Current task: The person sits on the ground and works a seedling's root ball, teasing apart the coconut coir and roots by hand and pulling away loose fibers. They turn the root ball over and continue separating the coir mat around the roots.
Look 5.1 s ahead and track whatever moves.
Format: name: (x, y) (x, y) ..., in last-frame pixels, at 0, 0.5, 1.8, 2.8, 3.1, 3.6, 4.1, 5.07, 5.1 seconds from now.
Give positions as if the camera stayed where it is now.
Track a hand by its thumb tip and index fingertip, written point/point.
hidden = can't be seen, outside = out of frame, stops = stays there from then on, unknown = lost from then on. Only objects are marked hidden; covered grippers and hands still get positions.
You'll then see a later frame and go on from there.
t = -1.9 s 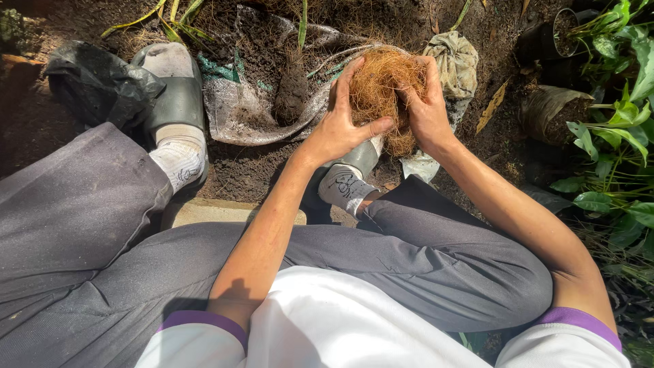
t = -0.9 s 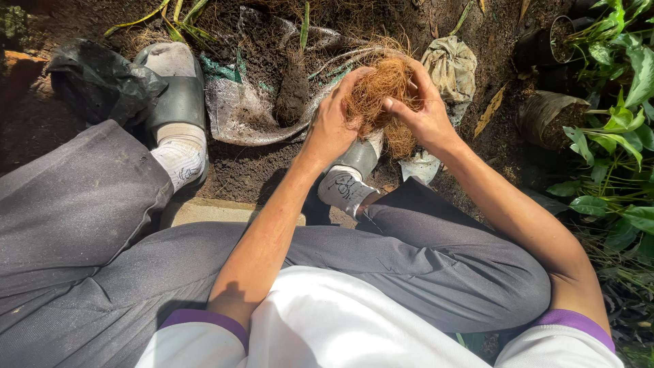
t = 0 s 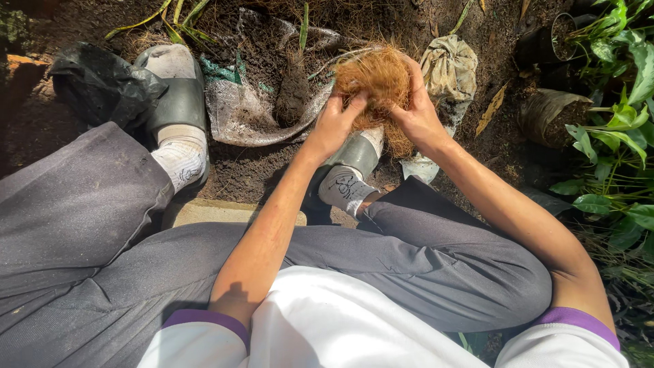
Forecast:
clump of brown coconut coir: (374, 84) (378, 88) (379, 104) (378, 105) (379, 110) (391, 95) (396, 83) (384, 94) (383, 93)
left hand: (364, 95)/(353, 76) (372, 113)/(350, 63) (364, 95)/(363, 78) (368, 104)/(363, 68) (373, 100)/(373, 80) (384, 113)/(369, 67) (387, 110)/(366, 60) (359, 117)/(363, 72) (356, 119)/(362, 75)
right hand: (378, 103)/(399, 49) (381, 99)/(386, 67) (403, 87)/(380, 70) (380, 110)/(384, 85) (387, 86)/(383, 87) (403, 74)/(409, 64) (416, 76)/(431, 59) (403, 95)/(418, 43) (405, 93)/(419, 41)

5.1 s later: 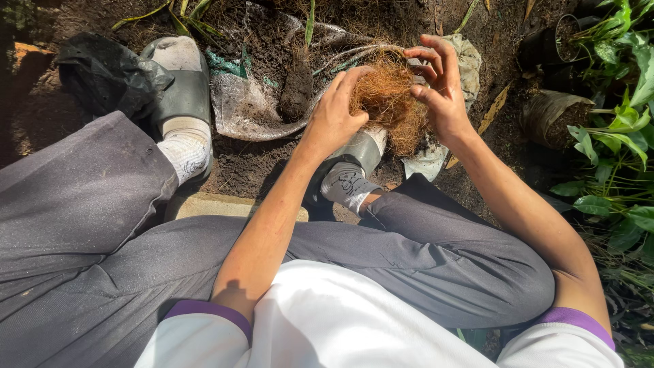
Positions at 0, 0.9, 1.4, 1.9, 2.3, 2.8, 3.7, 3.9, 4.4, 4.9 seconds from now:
clump of brown coconut coir: (387, 91) (387, 81) (383, 93) (388, 92) (393, 96) (388, 86) (389, 95) (385, 93) (378, 99) (373, 97)
left hand: (360, 116)/(366, 72) (370, 107)/(367, 70) (359, 106)/(365, 85) (384, 110)/(366, 59) (370, 111)/(372, 61) (383, 102)/(362, 51) (381, 111)/(372, 74) (379, 107)/(357, 66) (378, 99)/(351, 62) (367, 97)/(356, 65)
right hand: (409, 90)/(424, 39) (410, 83)/(414, 63) (409, 87)/(410, 57) (410, 89)/(406, 64) (419, 94)/(412, 62) (406, 83)/(412, 64) (405, 114)/(407, 73) (394, 106)/(396, 81) (385, 117)/(386, 91) (409, 93)/(405, 65)

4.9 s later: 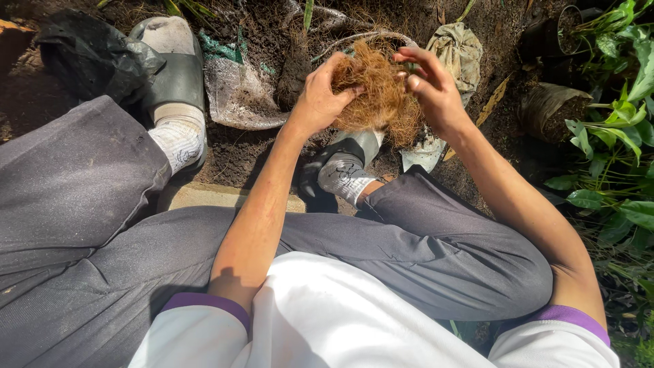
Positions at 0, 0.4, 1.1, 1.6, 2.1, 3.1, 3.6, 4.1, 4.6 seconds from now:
clump of brown coconut coir: (372, 86) (374, 101) (387, 86) (380, 103) stops
left hand: (366, 86)/(355, 52) (372, 98)/(362, 63) (374, 82)/(367, 52) (360, 69)/(358, 59) (375, 88)/(379, 77) (353, 56)/(362, 68) (355, 62)/(364, 78) (348, 56)/(367, 81) (346, 55)/(363, 82)
right hand: (409, 83)/(405, 54) (391, 95)/(385, 77) (405, 94)/(395, 62) (390, 99)/(382, 74) (394, 100)/(387, 76) stops

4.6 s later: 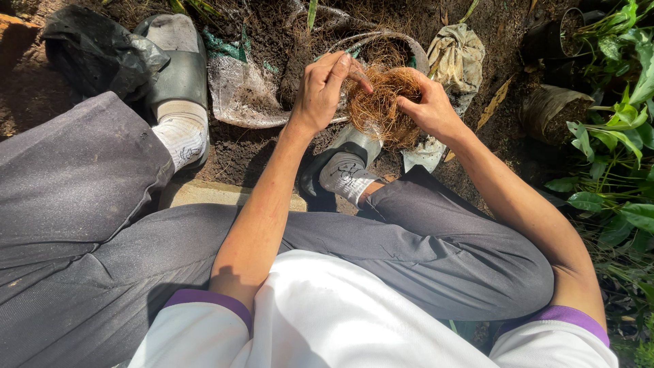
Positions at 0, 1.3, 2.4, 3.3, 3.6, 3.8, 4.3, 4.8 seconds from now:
clump of brown coconut coir: (385, 104) (390, 96) (389, 100) (389, 99) (389, 99) (392, 98) (405, 79) (396, 79)
left hand: (349, 55)/(365, 82) (369, 75)/(373, 62) (382, 101)/(373, 86) (382, 73)/(380, 68) (384, 99)/(373, 73) (389, 95)/(385, 60) (371, 105)/(366, 55) (356, 111)/(367, 87)
right hand: (398, 99)/(393, 79) (400, 91)/(398, 71) (390, 96)/(392, 74) (394, 84)/(398, 73) (395, 84)/(398, 76) (400, 84)/(401, 72) (418, 71)/(430, 55) (412, 92)/(405, 74)

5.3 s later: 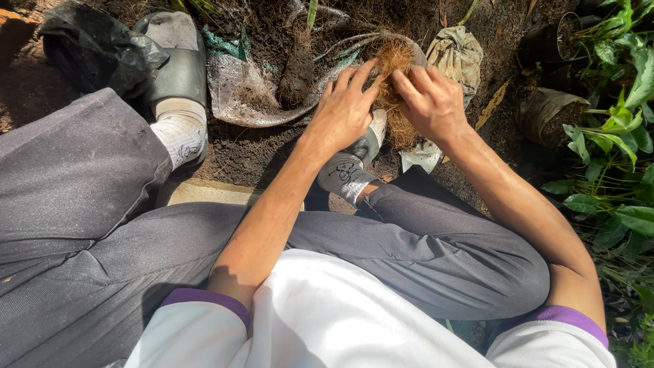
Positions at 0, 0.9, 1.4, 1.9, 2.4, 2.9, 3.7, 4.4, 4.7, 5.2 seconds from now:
left hand: (364, 114)/(378, 79) (366, 112)/(380, 80) (365, 108)/(384, 72) (365, 108)/(387, 74) (395, 92)/(392, 62) (384, 84)/(387, 63) (380, 87)/(393, 61) (379, 92)/(394, 64) (379, 90)/(394, 64) (380, 93)/(400, 65)
right hand: (402, 91)/(396, 70) (399, 93)/(393, 74) (412, 83)/(402, 61) (412, 85)/(401, 57) (410, 96)/(397, 74) (402, 108)/(385, 86) (409, 111)/(384, 85) (408, 113)/(387, 87) stops

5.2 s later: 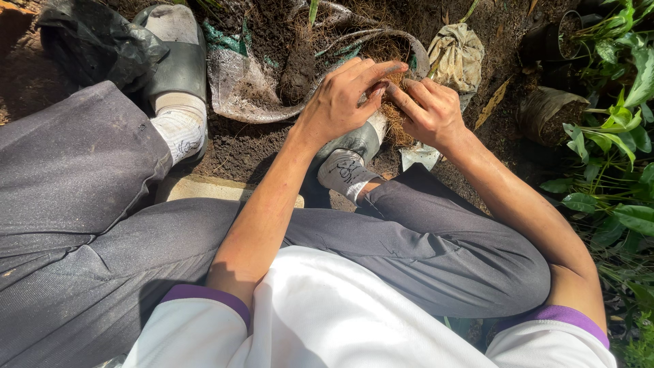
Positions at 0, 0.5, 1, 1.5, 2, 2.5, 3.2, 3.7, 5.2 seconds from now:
left hand: (381, 89)/(402, 62) (379, 89)/(400, 61) (382, 90)/(399, 59) (378, 90)/(399, 58) (382, 91)/(397, 58) (379, 93)/(397, 57) (381, 98)/(400, 60) (381, 99)/(399, 59) (362, 63)/(382, 50)
right hand: (411, 110)/(391, 81) (410, 112)/(390, 83) (409, 115)/(389, 84) (408, 116)/(389, 82) (410, 118)/(390, 84) (407, 115)/(384, 89) (405, 113)/(383, 93) (405, 114)/(383, 94) (397, 94)/(397, 66)

